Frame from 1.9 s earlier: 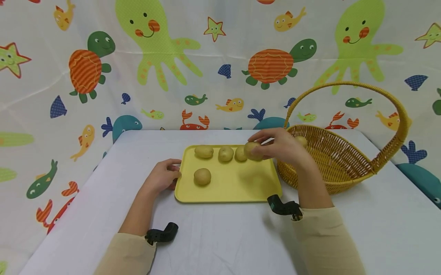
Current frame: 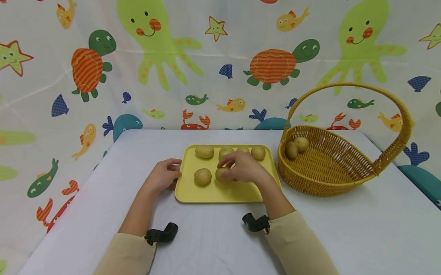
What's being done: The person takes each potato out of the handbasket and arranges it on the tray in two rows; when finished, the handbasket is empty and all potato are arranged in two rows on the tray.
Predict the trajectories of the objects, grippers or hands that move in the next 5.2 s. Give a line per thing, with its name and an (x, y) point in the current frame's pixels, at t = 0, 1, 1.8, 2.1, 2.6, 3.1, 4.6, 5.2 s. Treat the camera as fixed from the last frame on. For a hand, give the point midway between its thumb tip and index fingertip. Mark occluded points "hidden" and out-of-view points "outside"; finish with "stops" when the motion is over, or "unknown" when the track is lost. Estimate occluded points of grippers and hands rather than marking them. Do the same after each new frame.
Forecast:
right hand: (215, 173) (215, 173) (218, 167) (220, 165) (225, 158) (238, 148) (275, 136) (287, 140)

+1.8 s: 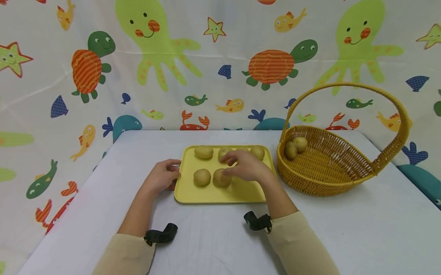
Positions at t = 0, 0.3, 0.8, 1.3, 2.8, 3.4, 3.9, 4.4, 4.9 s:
right hand: (217, 168) (219, 165) (224, 158) (236, 148) (273, 136) (285, 140) (286, 140) (285, 143) (283, 149)

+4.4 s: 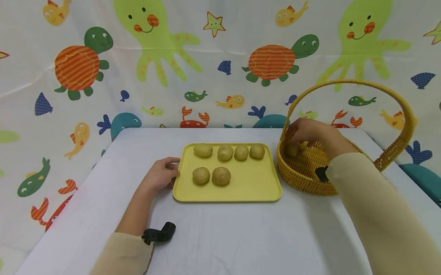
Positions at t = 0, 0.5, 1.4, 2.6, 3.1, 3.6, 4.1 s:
oval yellow-brown potato: (291, 148) (293, 150) (295, 151) (300, 142) (302, 145) (301, 149) (298, 153)
right hand: (285, 141) (283, 147) (287, 146) (296, 137) (296, 141) (294, 145) (292, 148)

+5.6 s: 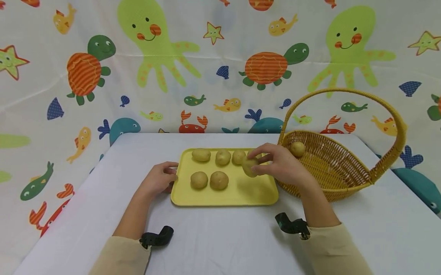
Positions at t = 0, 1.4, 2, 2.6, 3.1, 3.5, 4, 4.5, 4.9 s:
oval yellow-brown potato: (251, 166) (237, 180) (240, 180) stops
right hand: (246, 165) (232, 178) (236, 175) (235, 168) (235, 162) (242, 151) (259, 138) (275, 142) (290, 139)

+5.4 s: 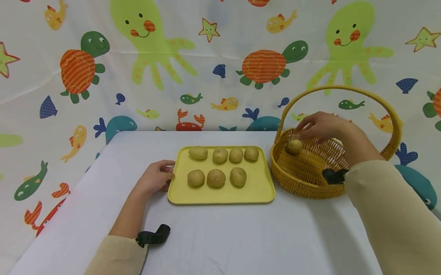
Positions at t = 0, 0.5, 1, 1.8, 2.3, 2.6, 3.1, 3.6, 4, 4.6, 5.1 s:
small pale yellow potato: (294, 147) (294, 147) (294, 147) (293, 146) (295, 138) (295, 134) (298, 131) (299, 132) (299, 135) (301, 142) (292, 146)
right hand: (295, 134) (295, 134) (293, 139) (289, 143) (292, 136) (291, 132) (293, 128) (294, 128) (296, 131) (295, 138) (288, 143)

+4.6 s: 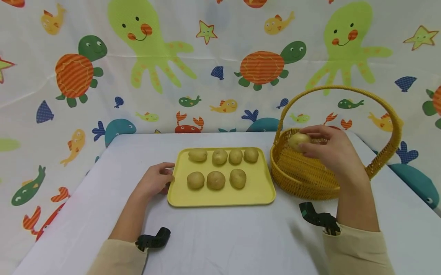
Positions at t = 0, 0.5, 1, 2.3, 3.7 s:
small pale yellow potato: (299, 142) (290, 146) (281, 150) (255, 172) (255, 174)
right hand: (294, 138) (287, 143) (277, 148) (248, 173) (247, 175)

